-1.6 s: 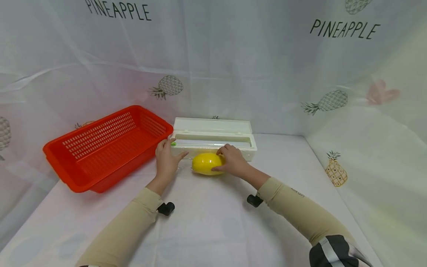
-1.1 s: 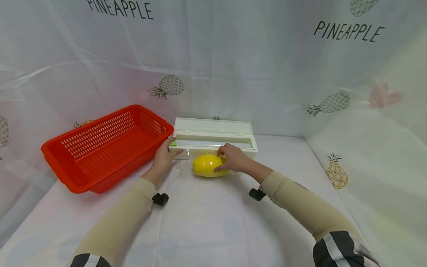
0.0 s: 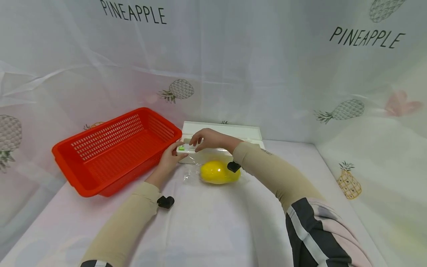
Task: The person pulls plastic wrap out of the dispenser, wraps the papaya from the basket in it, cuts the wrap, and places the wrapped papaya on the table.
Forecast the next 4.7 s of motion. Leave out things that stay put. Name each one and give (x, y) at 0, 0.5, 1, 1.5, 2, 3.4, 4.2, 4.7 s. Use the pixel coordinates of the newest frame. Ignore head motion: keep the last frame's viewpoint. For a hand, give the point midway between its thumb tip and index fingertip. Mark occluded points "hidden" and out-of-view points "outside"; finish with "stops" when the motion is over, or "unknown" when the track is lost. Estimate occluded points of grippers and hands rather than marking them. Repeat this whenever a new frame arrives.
green sliding cutter: (181, 148) (181, 148) (185, 149) (198, 149) (214, 150) (246, 152) (258, 153) (264, 154)
right hand: (192, 150) (183, 154) (186, 154) (198, 155) (212, 156) (244, 156) (262, 161) (267, 160)

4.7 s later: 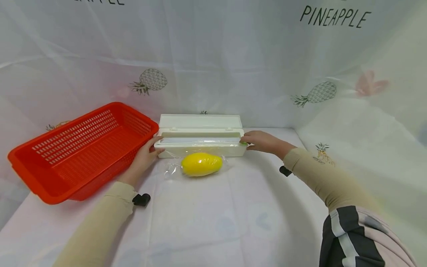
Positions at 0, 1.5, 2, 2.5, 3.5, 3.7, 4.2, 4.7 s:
left hand: (162, 143) (161, 142) (158, 146) (178, 150) (192, 148) (192, 148) (190, 152) (189, 156)
right hand: (247, 149) (205, 146) (204, 148) (205, 146) (206, 149) (206, 150) (204, 162) (204, 159)

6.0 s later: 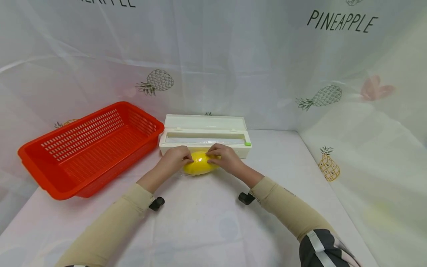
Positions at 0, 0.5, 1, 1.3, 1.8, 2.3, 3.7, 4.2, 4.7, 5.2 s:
yellow papaya: (202, 162) (201, 163) (200, 162) (200, 161) (199, 161) (199, 166) (206, 176) stops
clear plastic wrap sheet: (201, 162) (201, 163) (200, 162) (200, 161) (199, 161) (199, 166) (204, 186) (206, 186) stops
left hand: (192, 163) (191, 167) (197, 164) (197, 165) (196, 163) (198, 170) (208, 172) (210, 172) stops
right hand: (207, 160) (208, 161) (206, 158) (205, 158) (202, 162) (205, 167) (216, 174) (212, 198) (215, 202) (219, 208)

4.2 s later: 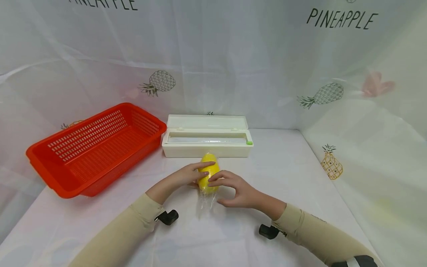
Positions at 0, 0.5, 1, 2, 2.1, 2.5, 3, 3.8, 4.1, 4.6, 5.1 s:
clear plastic wrap sheet: (208, 185) (209, 183) (210, 183) (211, 183) (211, 183) (211, 181) (211, 180) (213, 181) (213, 181) (213, 178) (211, 176)
left hand: (212, 171) (213, 168) (214, 168) (215, 166) (215, 165) (214, 163) (215, 162) (217, 169) (218, 168) (217, 165) (213, 171)
right hand: (214, 196) (217, 200) (221, 206) (227, 205) (226, 206) (218, 212) (218, 197) (222, 204) (222, 197) (221, 187) (217, 182)

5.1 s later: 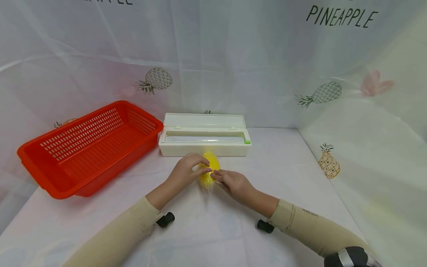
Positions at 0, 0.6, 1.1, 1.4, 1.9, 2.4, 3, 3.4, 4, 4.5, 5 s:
yellow papaya: (209, 169) (209, 168) (211, 167) (214, 170) (214, 173) (216, 174) (217, 175) (215, 175) stops
clear plastic wrap sheet: (209, 176) (210, 172) (212, 171) (215, 173) (214, 174) (216, 175) (218, 178) (215, 179) stops
left hand: (211, 171) (212, 193) (208, 184) (211, 170) (213, 171) (213, 173) (214, 173) (219, 175) (213, 182) (213, 179) (216, 176)
right hand: (215, 182) (217, 177) (220, 184) (221, 172) (221, 170) (223, 172) (230, 178) (226, 179) stops

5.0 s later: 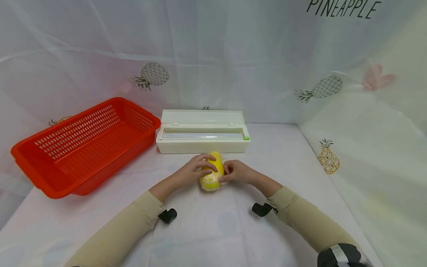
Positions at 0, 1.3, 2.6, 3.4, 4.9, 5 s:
yellow papaya: (211, 171) (209, 172) (213, 174) (208, 178) (205, 166) (205, 166)
left hand: (214, 174) (208, 172) (212, 175) (203, 179) (206, 164) (205, 164)
right hand: (224, 179) (224, 179) (233, 176) (215, 178) (204, 198) (203, 198)

